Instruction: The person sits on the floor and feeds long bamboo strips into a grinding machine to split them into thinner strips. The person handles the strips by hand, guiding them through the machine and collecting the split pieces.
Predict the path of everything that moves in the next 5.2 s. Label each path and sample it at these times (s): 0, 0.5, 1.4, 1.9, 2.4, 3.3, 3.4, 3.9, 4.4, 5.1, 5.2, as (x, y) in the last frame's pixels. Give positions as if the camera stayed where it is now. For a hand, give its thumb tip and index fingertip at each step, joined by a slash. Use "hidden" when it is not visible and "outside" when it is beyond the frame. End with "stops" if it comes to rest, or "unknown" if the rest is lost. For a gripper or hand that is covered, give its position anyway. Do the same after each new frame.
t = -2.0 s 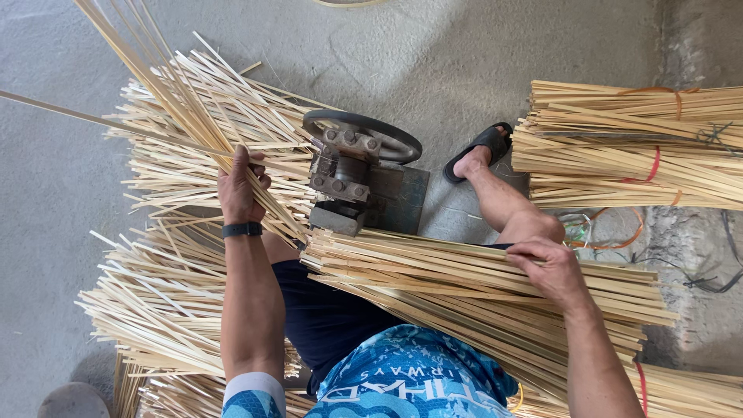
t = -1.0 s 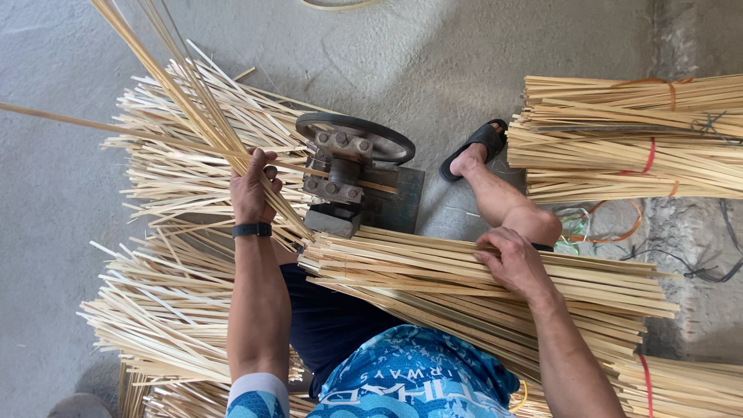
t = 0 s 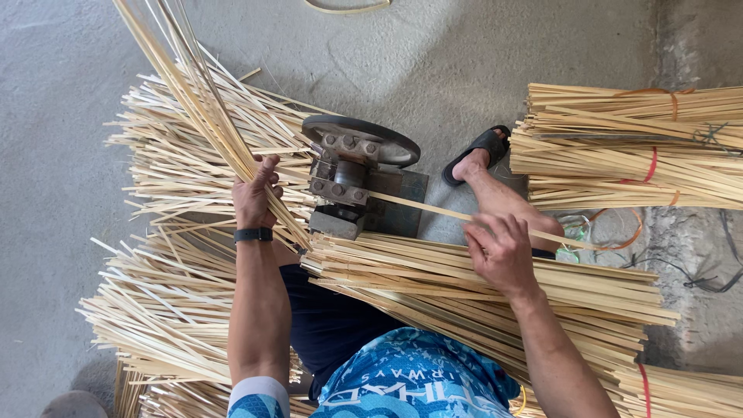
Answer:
bunch of long bamboo strips: (214, 123) (213, 121) (215, 120) (192, 120) (183, 123) (164, 126) (162, 128) (216, 122) (170, 124) (212, 120) (213, 122)
thin bamboo strip: (447, 212) (535, 253) hidden hidden hidden hidden hidden hidden hidden hidden hidden
thin bamboo strip: hidden (164, 141) (373, 192) hidden hidden hidden hidden hidden hidden hidden hidden
thin bamboo strip: hidden hidden hidden (162, 156) (481, 218) hidden hidden hidden hidden hidden hidden
thin bamboo strip: hidden hidden hidden hidden hidden (563, 253) (545, 246) hidden hidden hidden hidden
thin bamboo strip: hidden hidden hidden hidden hidden hidden hidden (313, 177) (563, 246) hidden hidden
thin bamboo strip: hidden hidden hidden hidden hidden hidden hidden hidden (143, 140) (238, 150) (196, 138)
left hand: (267, 159)/(259, 156) (258, 157)/(256, 156) (267, 156)/(262, 154) (236, 154)/(242, 158) (244, 158)/(243, 162) (225, 151)/(232, 160) (228, 153)/(233, 161) (268, 154)/(261, 153) (219, 152)/(225, 157) (258, 153)/(253, 152) (257, 153)/(254, 152)
right hand: (466, 239)/(463, 232) (492, 249)/(488, 244) (475, 250)/(479, 238) (506, 255)/(510, 249) (480, 232)/(483, 216) (509, 242)/(514, 235) (493, 235)/(500, 228) (458, 269)/(459, 259) (508, 237)/(511, 227) (474, 258)/(475, 253) (487, 255)/(485, 248)

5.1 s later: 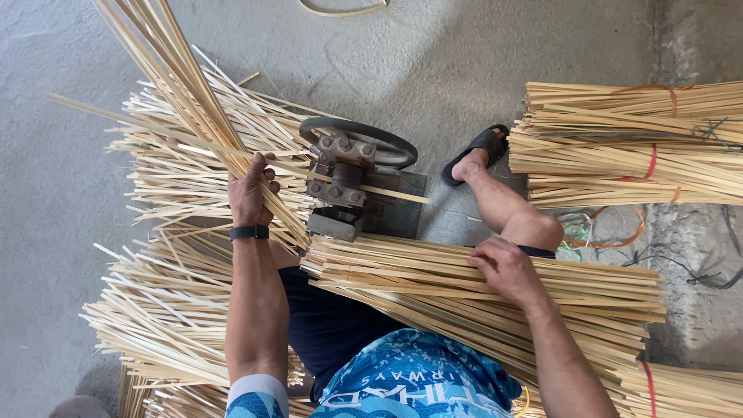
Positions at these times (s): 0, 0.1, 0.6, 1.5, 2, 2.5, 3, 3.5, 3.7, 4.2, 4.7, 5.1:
bunch of long bamboo strips: (211, 123) (212, 125) (169, 133) (153, 135) (214, 131) (203, 127) (167, 128) (210, 126) (200, 125) (198, 129) (206, 127) (172, 137)
thin bamboo strip: (238, 152) (196, 141) (505, 225) hidden hidden hidden hidden hidden hidden hidden hidden hidden
thin bamboo strip: hidden hidden hidden hidden (437, 210) (549, 259) hidden hidden hidden hidden hidden hidden
thin bamboo strip: hidden hidden hidden hidden hidden (146, 139) (488, 224) hidden hidden hidden hidden hidden
thin bamboo strip: hidden hidden hidden hidden hidden hidden hidden (203, 144) (544, 250) hidden hidden hidden
thin bamboo strip: hidden hidden hidden hidden hidden hidden hidden hidden (149, 135) (437, 211) hidden hidden
thin bamboo strip: hidden hidden hidden hidden hidden hidden hidden hidden hidden hidden (157, 136) (537, 240)
left hand: (257, 155)/(253, 154) (256, 155)/(253, 154) (224, 157)/(230, 163) (213, 161)/(219, 166) (260, 160)/(253, 160) (245, 156)/(244, 158) (228, 159)/(229, 163) (255, 154)/(252, 154) (238, 154)/(240, 157) (249, 162)/(244, 163) (250, 159)/(248, 160) (224, 159)/(230, 164)
right hand: (473, 259)/(474, 254) (486, 255)/(485, 249) (476, 239)/(474, 228) (524, 251)/(530, 242) (469, 254)/(475, 237) (495, 248)/(496, 244) (443, 223)/(444, 213) (462, 285)/(463, 278) (510, 245)/(510, 238) (460, 242)/(462, 236) (492, 254)/(493, 249) (495, 233)/(498, 227)

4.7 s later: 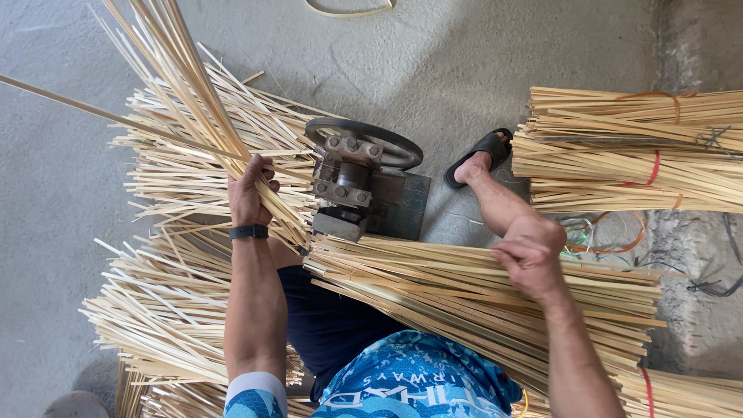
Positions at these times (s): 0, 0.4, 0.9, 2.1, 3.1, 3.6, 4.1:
bunch of long bamboo strips: (211, 125) (178, 135) (221, 126) (207, 125) (202, 126) (163, 134) (204, 129)
thin bamboo strip: (163, 134) (539, 241) hidden hidden hidden hidden hidden
thin bamboo strip: hidden hidden hidden hidden (250, 163) (566, 255) hidden
left hand: (254, 157)/(252, 158) (228, 157)/(235, 162) (268, 157)/(262, 154) (260, 155)/(264, 157) (260, 157)/(263, 158) (214, 158)/(228, 166) (264, 165)/(263, 158)
right hand: (494, 254)/(495, 249) (497, 234)/(500, 228) (469, 266)/(474, 257) (483, 256)/(483, 252) (475, 255)/(475, 250) (529, 250)/(528, 241) (503, 236)/(502, 228)

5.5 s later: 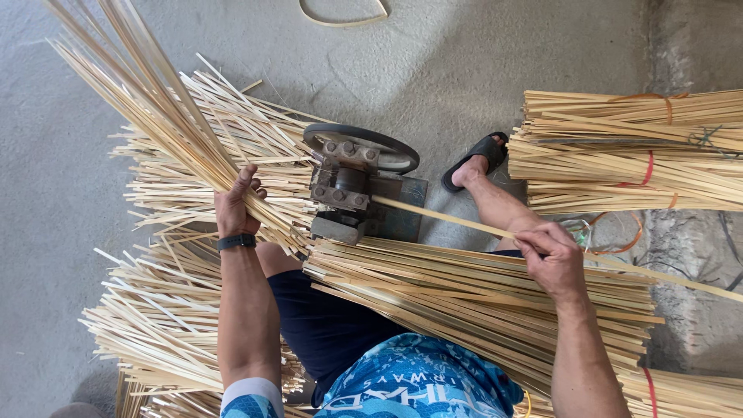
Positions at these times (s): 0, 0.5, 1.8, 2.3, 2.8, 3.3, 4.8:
bunch of long bamboo strips: (186, 142) (205, 131) (215, 138) (213, 137) (168, 146) (215, 138) (219, 150)
thin bamboo strip: hidden hidden hidden (210, 159) (549, 263) hidden hidden
left hand: (247, 170)/(243, 165) (265, 165)/(264, 165) (267, 175)/(265, 167) (267, 166)/(271, 167) (213, 159)/(223, 165) (265, 169)/(256, 157) (262, 164)/(253, 155)
right hand: (514, 238)/(514, 230) (475, 257)/(478, 249) (488, 239)/(491, 232) (487, 262)/(489, 257) (519, 256)/(522, 252) (489, 233)/(495, 225) (478, 247)/(482, 239)

